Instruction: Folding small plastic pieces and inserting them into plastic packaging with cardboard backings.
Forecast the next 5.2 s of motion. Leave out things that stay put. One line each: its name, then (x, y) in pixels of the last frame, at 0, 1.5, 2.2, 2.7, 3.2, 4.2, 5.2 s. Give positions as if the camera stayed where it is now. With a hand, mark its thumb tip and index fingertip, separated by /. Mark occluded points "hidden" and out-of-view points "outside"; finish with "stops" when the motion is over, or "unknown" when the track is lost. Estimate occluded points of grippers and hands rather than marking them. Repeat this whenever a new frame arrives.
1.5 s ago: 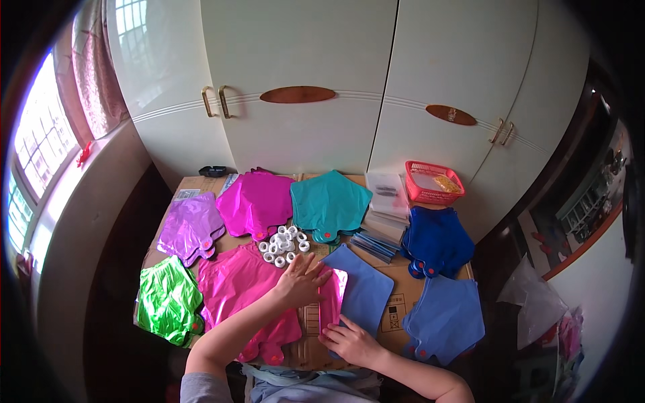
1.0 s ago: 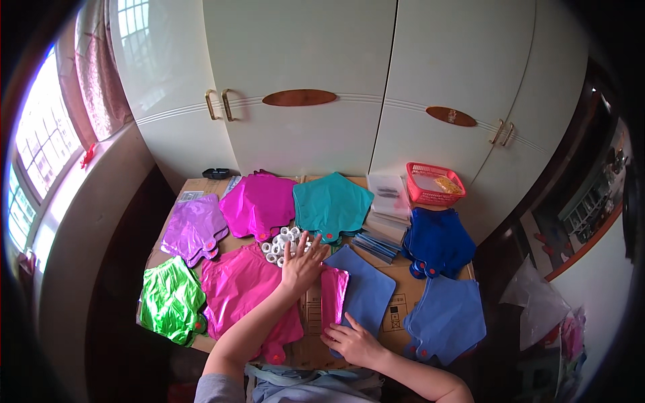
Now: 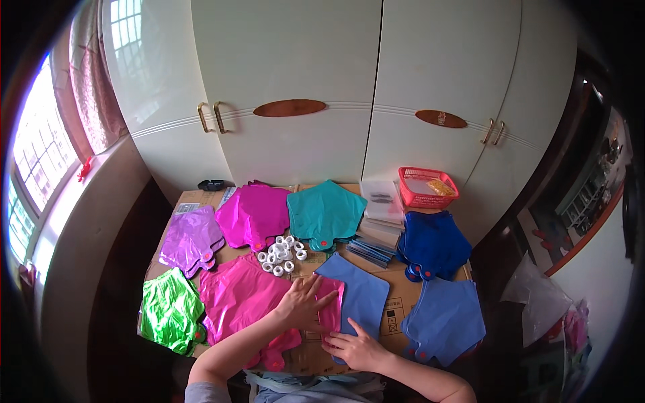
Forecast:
pink and blue foil balloon bundle: (347, 303) (345, 309) (344, 310) (345, 311) (343, 310) (336, 308) (335, 310)
right hand: (340, 353)/(325, 344) (363, 319)/(375, 313) (367, 309)/(377, 314) (365, 321)/(378, 315) (362, 326)/(374, 312) (343, 335)/(341, 318) (340, 336)/(338, 321)

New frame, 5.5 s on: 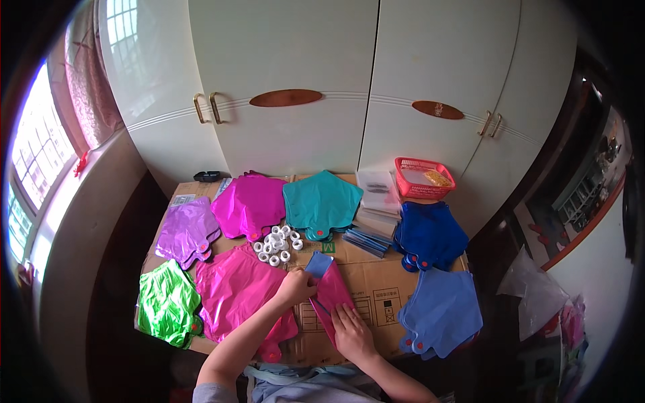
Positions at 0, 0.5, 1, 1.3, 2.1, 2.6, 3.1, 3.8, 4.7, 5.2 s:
left hand: (315, 288)/(309, 286) (316, 286)/(309, 283) (316, 286)/(309, 283) (315, 286)/(309, 283) (337, 301)/(341, 288) (319, 285)/(309, 281) (313, 286)/(309, 283) (337, 304)/(346, 289) (332, 290)/(335, 269) (329, 282)/(328, 260)

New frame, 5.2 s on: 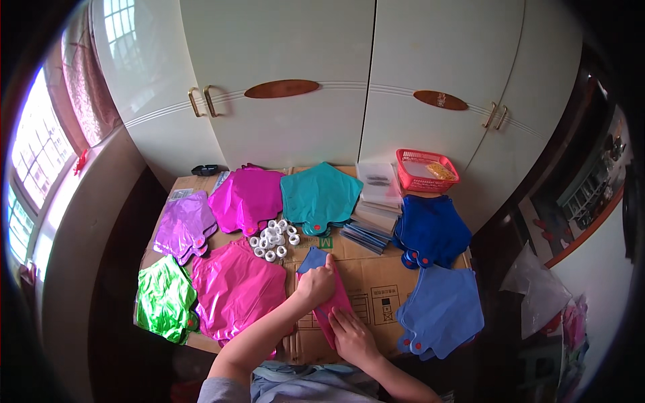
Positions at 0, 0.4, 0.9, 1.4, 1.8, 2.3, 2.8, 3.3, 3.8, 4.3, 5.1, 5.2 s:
pink and blue foil balloon bundle: (332, 301) (335, 303) (337, 303) (339, 303) (339, 303) (342, 311) (341, 304) (342, 303) (334, 301) stops
left hand: (326, 278)/(326, 255) (329, 281)/(325, 255) (328, 281)/(324, 260) (332, 281)/(326, 260) (332, 280)/(327, 260) (353, 288)/(356, 267) (348, 277)/(351, 256) (337, 306)/(327, 284) (324, 307)/(312, 299) (321, 310)/(311, 301) stops
right hand: (337, 332)/(333, 316) (358, 336)/(355, 325) (366, 334)/(364, 324) (351, 305)/(349, 295) (365, 321)/(362, 308) (347, 335)/(355, 333) (343, 332)/(345, 315) (344, 332)/(343, 311) (340, 326)/(335, 310) (339, 327)/(340, 308) (339, 327)/(344, 306) (340, 327)/(344, 306)

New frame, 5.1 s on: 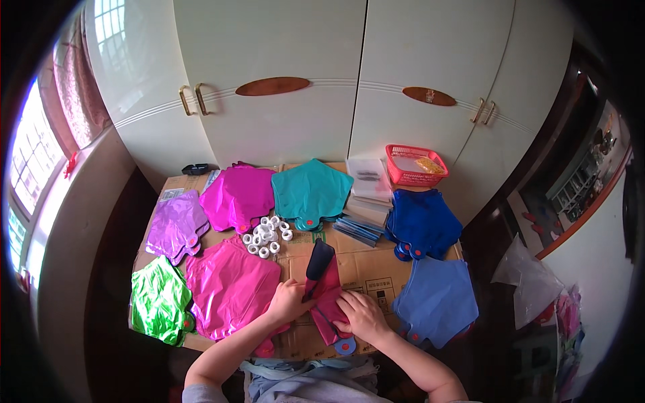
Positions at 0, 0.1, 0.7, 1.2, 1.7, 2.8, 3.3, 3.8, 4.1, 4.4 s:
pink and blue foil balloon bundle: (324, 296) (325, 297) (332, 314) (337, 318) (339, 322) (338, 345) (331, 335) (330, 330) (329, 323) (326, 321)
left hand: (315, 303)/(304, 297) (315, 304)/(307, 296) (308, 308)/(315, 302) (309, 314)/(321, 304) (310, 321)/(320, 303) (319, 359)/(325, 333) (317, 339)/(318, 338) (310, 329)/(308, 333) (312, 326)/(308, 329) (309, 324)/(308, 324)
right hand: (336, 322)/(339, 300) (336, 321)/(340, 299) (337, 323)/(337, 300) (343, 316)/(343, 301) (351, 302)/(341, 293) (356, 354)/(337, 338) (339, 337)/(342, 335) (353, 322)/(346, 319) (350, 315)/(349, 313) (341, 325)/(345, 320)

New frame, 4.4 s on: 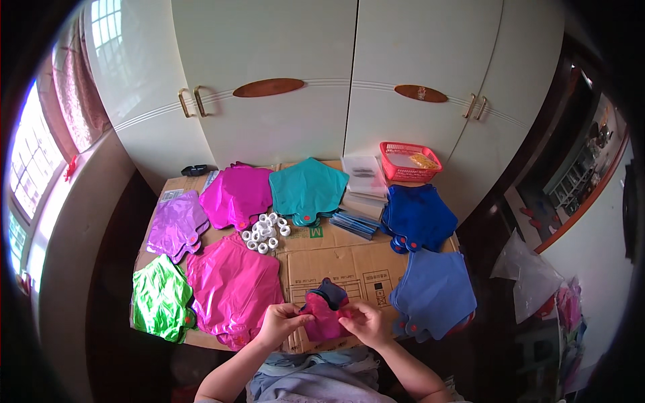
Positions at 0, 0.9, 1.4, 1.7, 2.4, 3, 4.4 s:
pink and blue foil balloon bundle: (326, 313) (327, 310) (328, 304) (327, 302) (324, 299) (325, 297) (321, 276)
left hand: (308, 317)/(307, 317) (307, 306)/(310, 306) (305, 298)/(307, 299) (305, 299)/(306, 298) (304, 297)/(304, 294) (305, 294)/(306, 291) (314, 304)/(313, 296)
right hand: (340, 316)/(344, 311) (344, 306)/(344, 301) (346, 294)/(339, 289) (345, 288)/(339, 285) (337, 291)/(338, 287) (336, 291)/(335, 285) (317, 286)/(325, 255)

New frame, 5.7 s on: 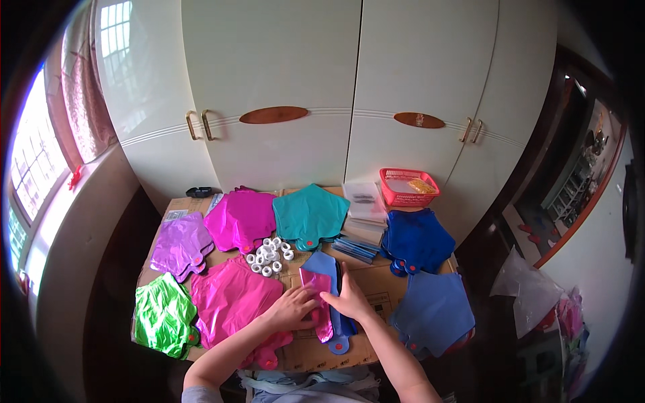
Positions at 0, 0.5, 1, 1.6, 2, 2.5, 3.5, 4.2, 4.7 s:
left hand: (315, 324)/(318, 301) (322, 329)/(329, 295) (325, 334)/(328, 286) unknown
right hand: (326, 293)/(344, 261) (352, 292)/(363, 279) (351, 305)/(351, 285) (350, 315)/(347, 291) (348, 312)/(354, 289) (334, 320)/(335, 300) (328, 322)/(328, 306) stops

